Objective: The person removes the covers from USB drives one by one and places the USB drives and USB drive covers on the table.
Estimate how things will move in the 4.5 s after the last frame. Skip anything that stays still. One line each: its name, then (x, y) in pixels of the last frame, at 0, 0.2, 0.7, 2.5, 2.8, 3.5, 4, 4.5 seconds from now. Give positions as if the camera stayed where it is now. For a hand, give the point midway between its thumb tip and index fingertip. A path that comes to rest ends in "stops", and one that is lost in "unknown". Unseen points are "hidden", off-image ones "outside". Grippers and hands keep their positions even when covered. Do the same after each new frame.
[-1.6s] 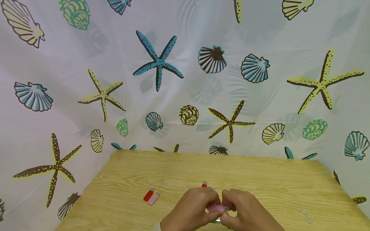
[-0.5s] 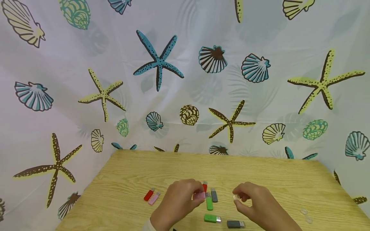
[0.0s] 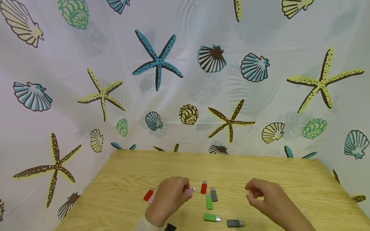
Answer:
pink USB drive: (188, 192) (183, 190) (171, 192) (163, 195) (163, 196) hidden hidden (159, 199)
clear USB cover: (249, 192) (259, 191) (281, 191) hidden hidden hidden (298, 212) (298, 212)
left hand: (192, 189) (186, 187) (173, 189) (164, 193) (164, 193) (170, 191) (181, 192) (198, 200)
right hand: (243, 190) (254, 189) (274, 188) unknown

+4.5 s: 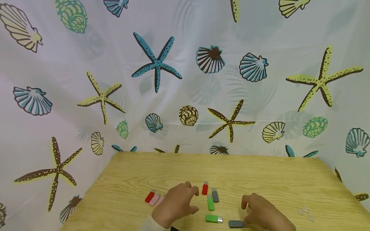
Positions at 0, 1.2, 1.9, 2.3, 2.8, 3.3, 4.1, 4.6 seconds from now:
gray USB drive: (235, 224) (232, 221) (222, 214) (218, 219) (214, 212) (213, 210) stops
left hand: (199, 201) (202, 208) (211, 209) (217, 216) (214, 210) stops
right hand: (242, 210) (237, 218) (224, 215) (220, 218) (219, 212) stops

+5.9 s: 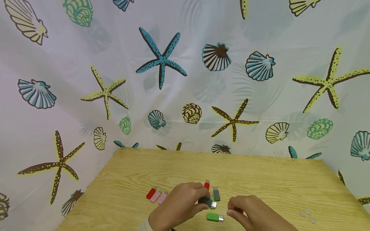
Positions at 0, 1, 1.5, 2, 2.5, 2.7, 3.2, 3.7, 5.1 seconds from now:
gray USB drive: (206, 202) (187, 190) (180, 188) (176, 189) (173, 193) (173, 195) (173, 197) (172, 198) hidden
clear USB cover: (228, 209) (243, 198) (250, 193) (269, 193) (288, 200) (296, 205) (302, 215) (303, 220) hidden
left hand: (209, 202) (191, 189) (183, 188) (178, 189) (175, 193) (174, 194) (173, 196) (172, 196) (175, 193)

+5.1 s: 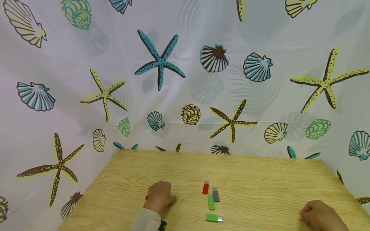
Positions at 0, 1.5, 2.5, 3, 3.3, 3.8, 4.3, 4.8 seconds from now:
clear USB cover: (215, 189) (215, 189) (215, 189) (216, 190) (223, 191) (222, 194) stops
left hand: (174, 194) (188, 182) (205, 193) (206, 192) (208, 192) (214, 192) stops
right hand: (296, 210) (242, 192) (218, 191) (217, 193) stops

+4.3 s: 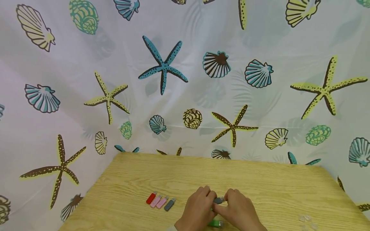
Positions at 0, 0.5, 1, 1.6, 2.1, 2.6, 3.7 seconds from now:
gray USB drive: (218, 201) (220, 200) (216, 198) (218, 199) (219, 203) (218, 209) (210, 196)
clear USB cover: (224, 199) (226, 199) hidden hidden hidden hidden (239, 191)
left hand: (215, 199) (217, 198) (219, 196) (219, 192) (219, 196) (217, 199) (211, 190)
right hand: (217, 200) (219, 198) (220, 195) (222, 195) (224, 200) (224, 202) (238, 187)

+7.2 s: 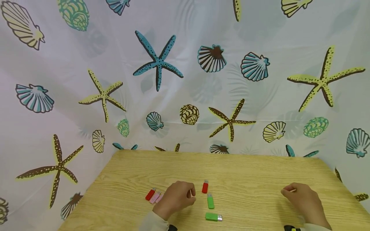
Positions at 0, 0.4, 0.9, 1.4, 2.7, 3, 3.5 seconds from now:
green USB drive with clear cover: (213, 217) (213, 217) (213, 217) (213, 217) (212, 208) stops
left hand: (196, 194) (205, 198) (208, 203) (209, 211) (208, 203) (208, 204) (213, 205)

